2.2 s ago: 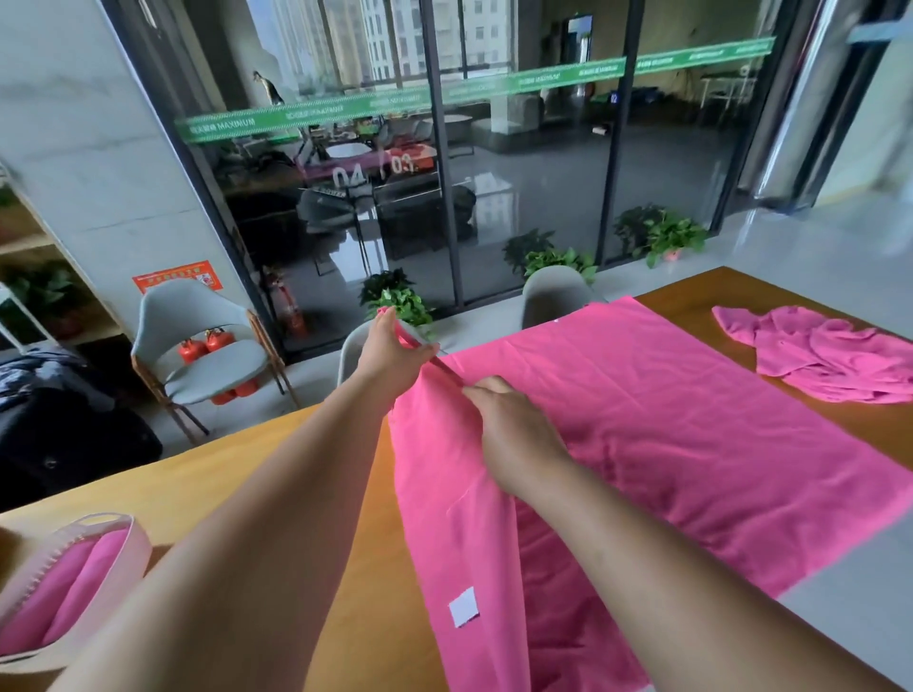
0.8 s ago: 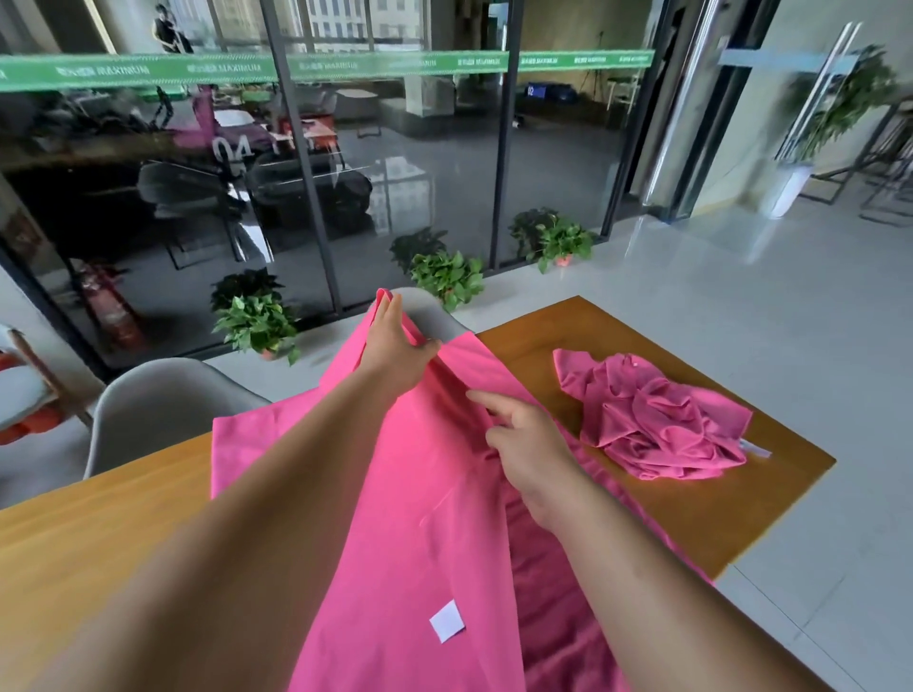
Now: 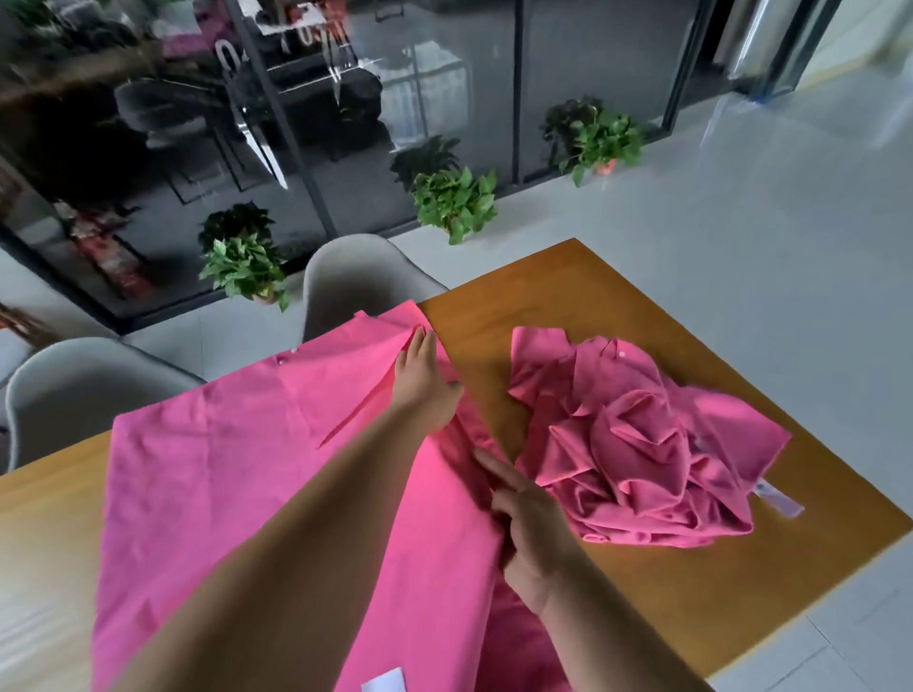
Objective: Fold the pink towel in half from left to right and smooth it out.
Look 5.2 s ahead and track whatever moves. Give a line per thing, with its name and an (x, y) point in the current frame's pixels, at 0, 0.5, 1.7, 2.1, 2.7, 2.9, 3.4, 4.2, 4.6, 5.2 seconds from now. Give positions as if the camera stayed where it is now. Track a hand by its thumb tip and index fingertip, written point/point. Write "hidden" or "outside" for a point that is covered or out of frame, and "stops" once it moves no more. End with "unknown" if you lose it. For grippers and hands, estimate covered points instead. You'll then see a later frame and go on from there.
pink towel with hanging loop: (307, 499) (331, 493) (310, 607) (310, 667) (342, 650) (347, 640) (351, 647) (360, 659) (362, 662) (348, 650)
left hand: (454, 380)/(424, 327) (481, 408)/(460, 371) (444, 659)/(425, 630) outside outside outside outside outside outside outside
right hand: (490, 517)/(473, 462) (535, 513)/(518, 471) outside/(548, 646) outside outside outside outside outside outside outside

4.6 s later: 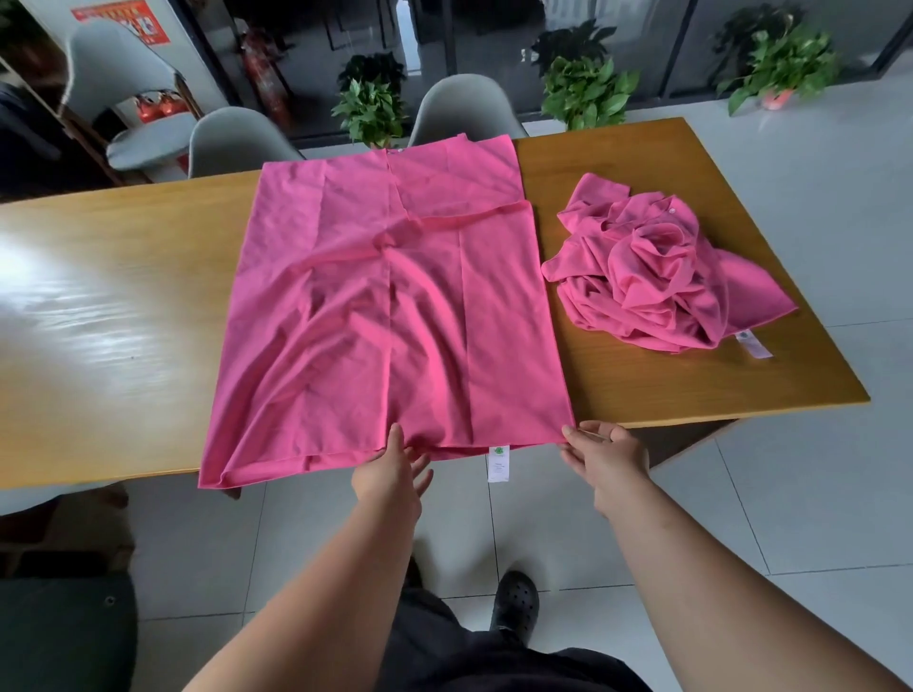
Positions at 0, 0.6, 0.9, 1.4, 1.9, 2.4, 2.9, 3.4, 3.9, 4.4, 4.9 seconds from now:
left hand: (405, 429)/(410, 448) (382, 463)/(383, 470) (345, 455)/(342, 464) (340, 474)/(328, 470) (315, 496)/(317, 486) (242, 476)/(246, 488) (166, 467)/(179, 479) (167, 462)/(175, 476) (159, 467)/(167, 478) (166, 494)/(173, 502) (148, 505)/(145, 489)
right hand: (565, 430)/(581, 429) (559, 437)/(562, 436) (560, 435)/(564, 435) (563, 438)/(566, 436) (538, 450)/(539, 460) (388, 464)/(393, 476) (380, 455)/(381, 463) (380, 454)/(378, 462) (377, 458)/(380, 460) (377, 478)/(374, 482) (377, 498)/(377, 495)

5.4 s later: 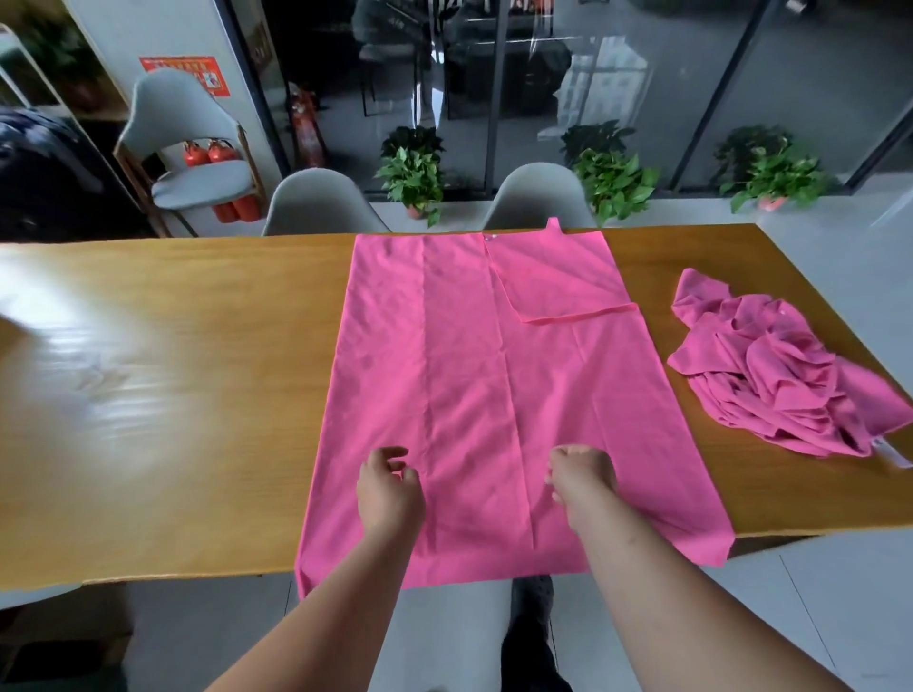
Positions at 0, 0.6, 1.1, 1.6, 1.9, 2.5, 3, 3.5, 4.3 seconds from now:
pink towel with hanging loop: (506, 392) (506, 392) (498, 387) (504, 359) (503, 359) (492, 356) (489, 351) (479, 365) (510, 379)
left hand: (401, 473)/(405, 452) (501, 339)/(505, 323) (514, 294)/(518, 281) (527, 235)/(531, 222) (543, 245)/(542, 232) (547, 230)/(534, 236) (545, 225)/(528, 228) (512, 218)/(502, 214) (377, 236)/(365, 247)
right hand: (557, 457)/(547, 460) (563, 326)/(560, 327) (544, 318)/(543, 302) (592, 234)/(590, 240) (603, 238)/(603, 240) (608, 226)/(606, 225) (607, 226)/(606, 221) (560, 226)/(561, 217) (481, 235)/(484, 231)

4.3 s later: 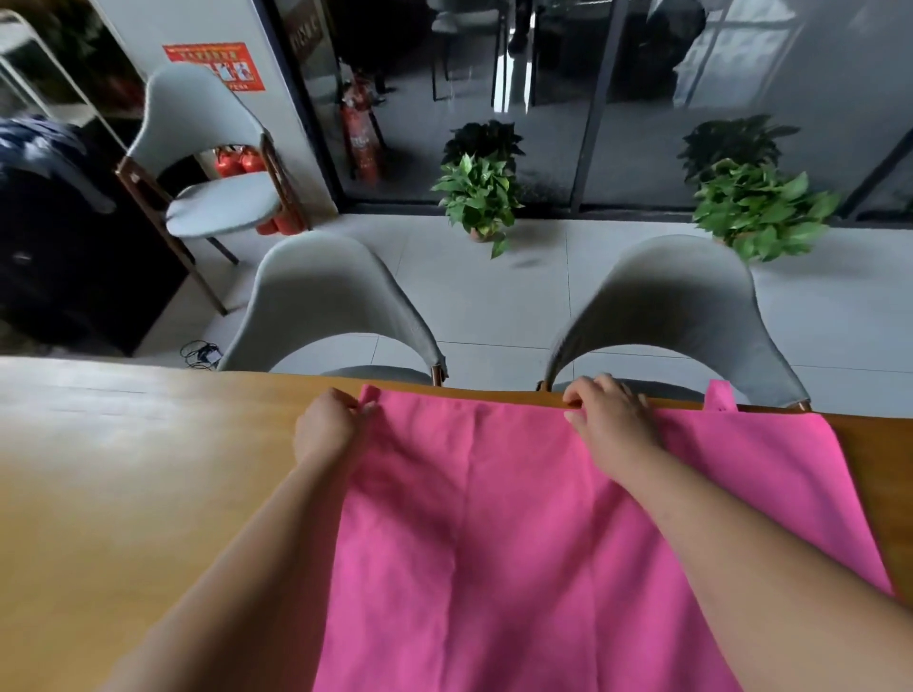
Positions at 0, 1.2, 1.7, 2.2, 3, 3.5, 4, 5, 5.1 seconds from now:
pink towel with hanging loop: (585, 599) (565, 589) (571, 659) stops
left hand: (377, 397)/(356, 414) (346, 375)/(338, 392) (468, 442)/(428, 401) (434, 442)/(384, 402) (429, 529)/(390, 471) outside/(379, 613) outside outside outside
right hand: (565, 410)/(571, 399) (543, 389)/(560, 389) (568, 443)/(617, 415) (686, 445)/(737, 418) (708, 531)/(751, 486) outside/(669, 633) outside outside outside

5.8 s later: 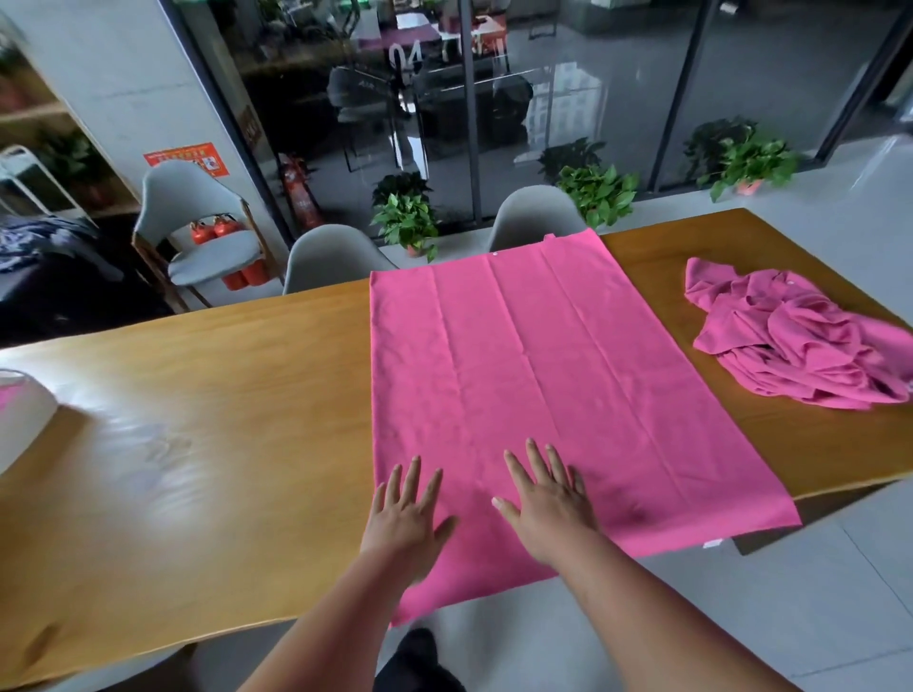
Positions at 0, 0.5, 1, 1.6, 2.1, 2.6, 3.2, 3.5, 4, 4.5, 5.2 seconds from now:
pink towel with hanging loop: (542, 392) (542, 392) (542, 392) (554, 412) (519, 404) (507, 401) (495, 394) (459, 397) (456, 393) (475, 380) (524, 375)
left hand: (460, 513)/(438, 461) (378, 443)/(375, 399) (369, 393)/(374, 356) (386, 345)/(390, 316) (349, 350)/(353, 319) (336, 360)/(341, 331) (331, 341)/(335, 327) (293, 329)/(301, 315) (296, 297)/(302, 279) (400, 252)/(382, 230) (540, 274)/(524, 249)
right hand: (498, 492)/(511, 444) (404, 453)/(430, 415) (358, 431)/(390, 398) (354, 423)/(387, 395) (325, 433)/(345, 400) (332, 432)/(325, 395) (335, 434)/(333, 403) (305, 415)/(297, 392) (312, 382)/(310, 355) (424, 338)/(424, 313) (573, 345)/(568, 332)

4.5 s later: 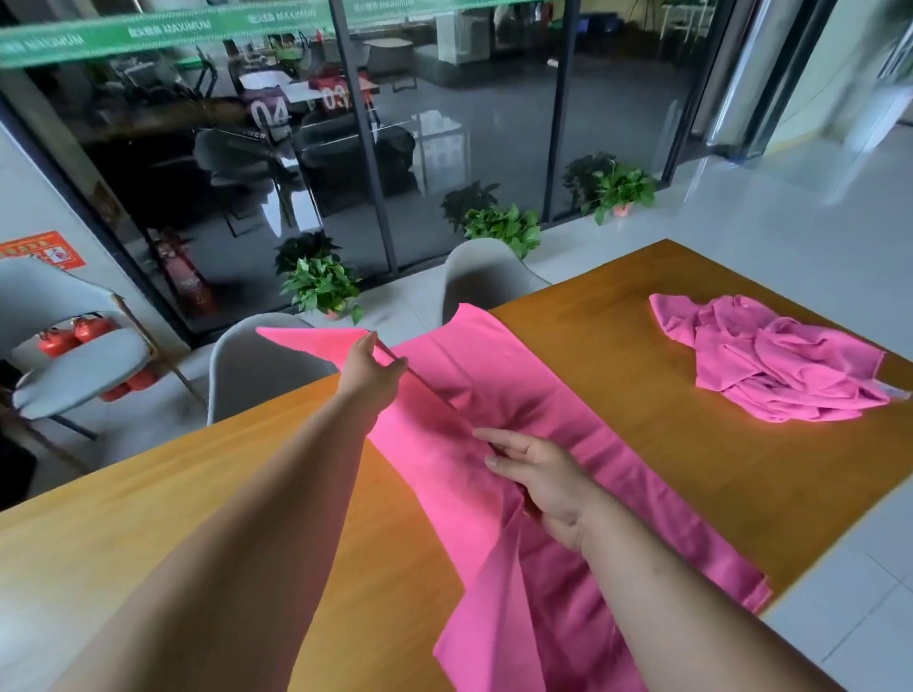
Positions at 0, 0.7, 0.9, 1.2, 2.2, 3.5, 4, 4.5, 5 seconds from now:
pink towel with hanging loop: (521, 485) (566, 449) (558, 450) (553, 448) (556, 465) (595, 470) (598, 475) stops
left hand: (403, 356)/(369, 331) (542, 342)/(514, 318) (548, 361)/(523, 333) (555, 373)/(531, 338) (586, 539)/(537, 507) (693, 629)/(702, 548) (664, 662)/(653, 639) outside outside
right hand: (486, 469)/(474, 436) (615, 420)/(601, 405) (617, 428)/(607, 411) (627, 433)/(617, 418) (635, 553)/(644, 512) (719, 536)/(716, 545) (733, 543)/(726, 537) (737, 554)/(728, 546) (751, 571)/(747, 559)

